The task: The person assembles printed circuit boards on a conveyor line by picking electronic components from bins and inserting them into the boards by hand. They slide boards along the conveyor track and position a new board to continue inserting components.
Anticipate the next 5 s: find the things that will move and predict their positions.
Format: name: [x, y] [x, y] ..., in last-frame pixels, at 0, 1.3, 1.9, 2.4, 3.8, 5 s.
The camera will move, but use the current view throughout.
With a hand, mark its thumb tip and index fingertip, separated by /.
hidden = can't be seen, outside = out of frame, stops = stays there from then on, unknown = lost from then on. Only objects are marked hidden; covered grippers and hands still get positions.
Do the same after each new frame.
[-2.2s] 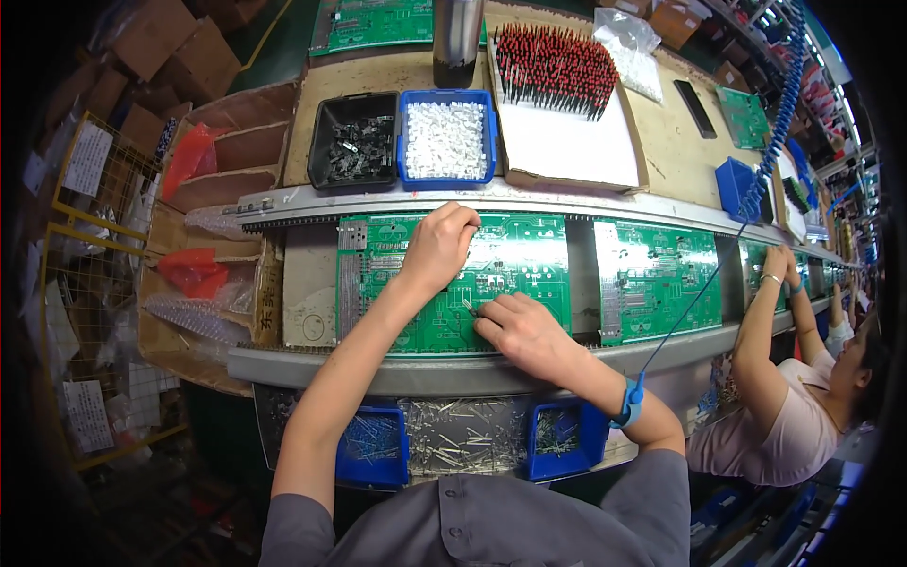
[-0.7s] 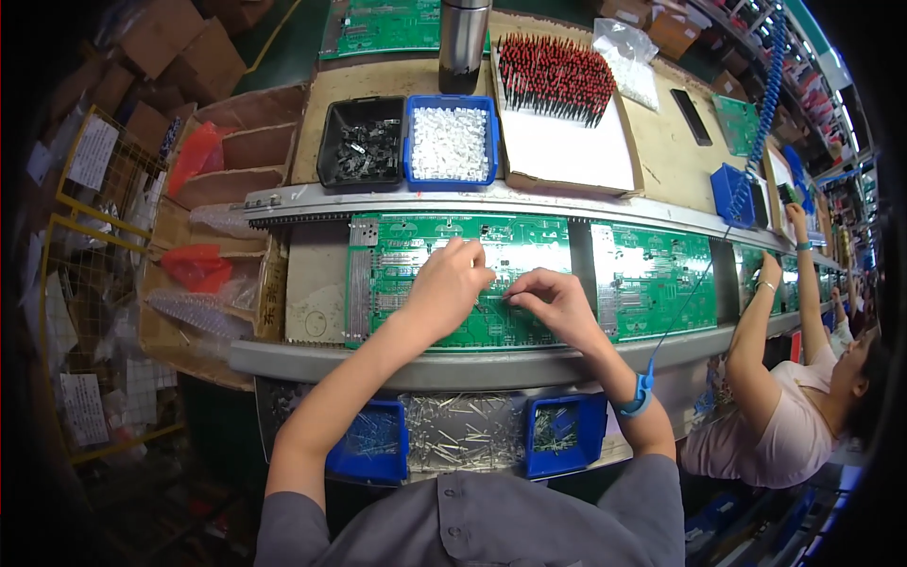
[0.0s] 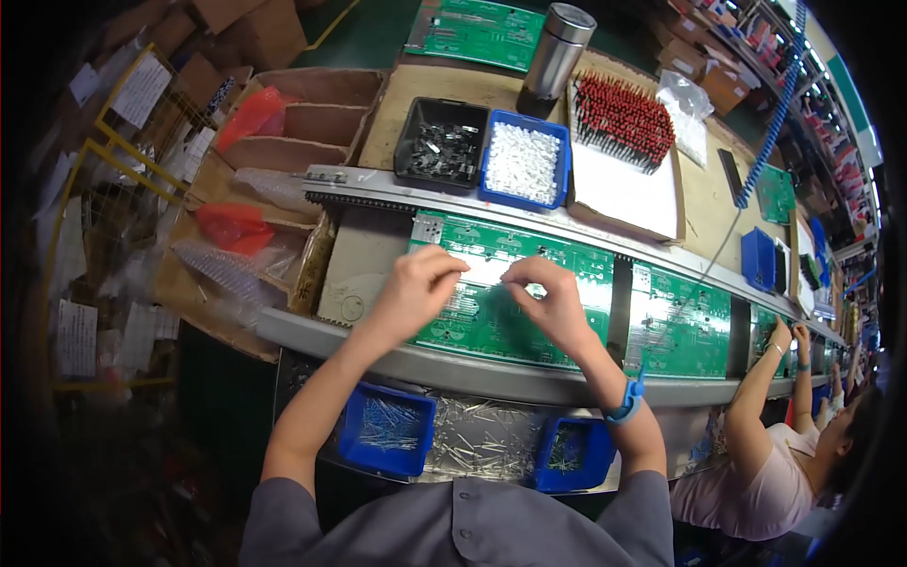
small white connector: hidden hidden hidden hidden [448, 282] [397, 301]
small thin wire component: [499, 283] [429, 283] hidden hidden hidden hidden
left hand: [456, 277]/[460, 263] [407, 273]/[408, 263] [407, 273]/[409, 262] [422, 277]/[423, 267] [456, 302]/[447, 281] [398, 307]/[399, 290]
right hand: [511, 285]/[508, 277] [447, 277]/[437, 273] [462, 234]/[453, 222] [519, 171]/[514, 166] [463, 295]/[455, 286] [454, 277]/[449, 270]

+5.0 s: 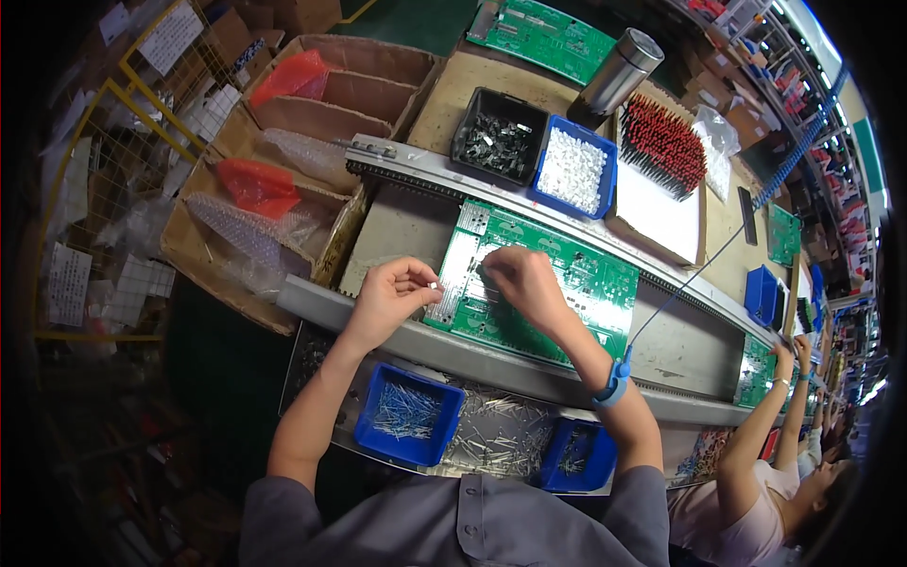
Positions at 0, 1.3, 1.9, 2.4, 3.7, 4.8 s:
small white connector: [434, 286] [433, 283] [459, 284] hidden hidden [465, 269]
red and black leaded component: hidden hidden hidden [657, 209] [664, 310] [649, 277]
left hand: [435, 293]/[437, 276] [424, 285]/[432, 278] [455, 285]/[457, 280] [463, 277]/[467, 270] [463, 272]/[468, 269] [455, 273]/[464, 259]
right hand: [491, 271]/[487, 263] [640, 184]/[643, 170] [643, 174]/[642, 172] [664, 213]/[666, 209] [674, 299]/[671, 296] [653, 278]/[653, 283]

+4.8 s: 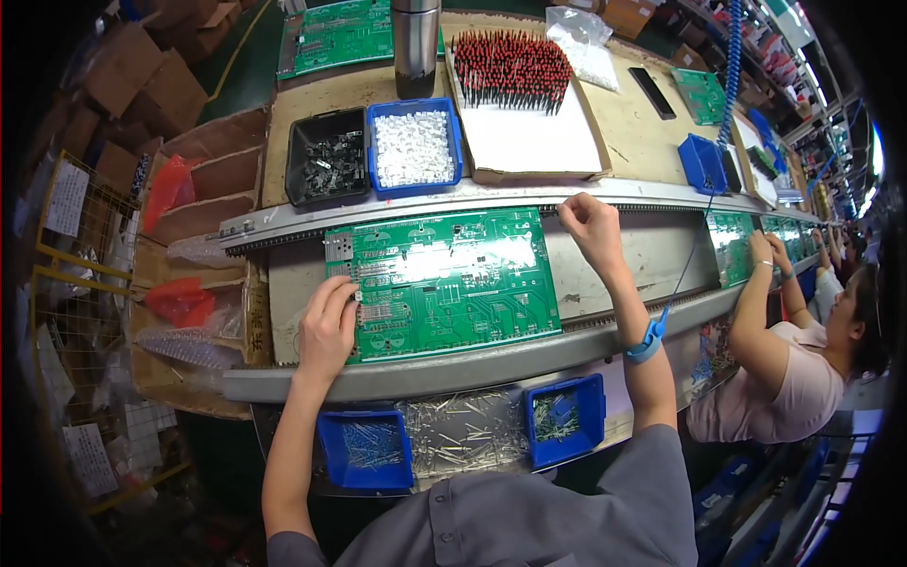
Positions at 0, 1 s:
left hand: [350, 303]/[351, 288] [298, 324]/[295, 308]

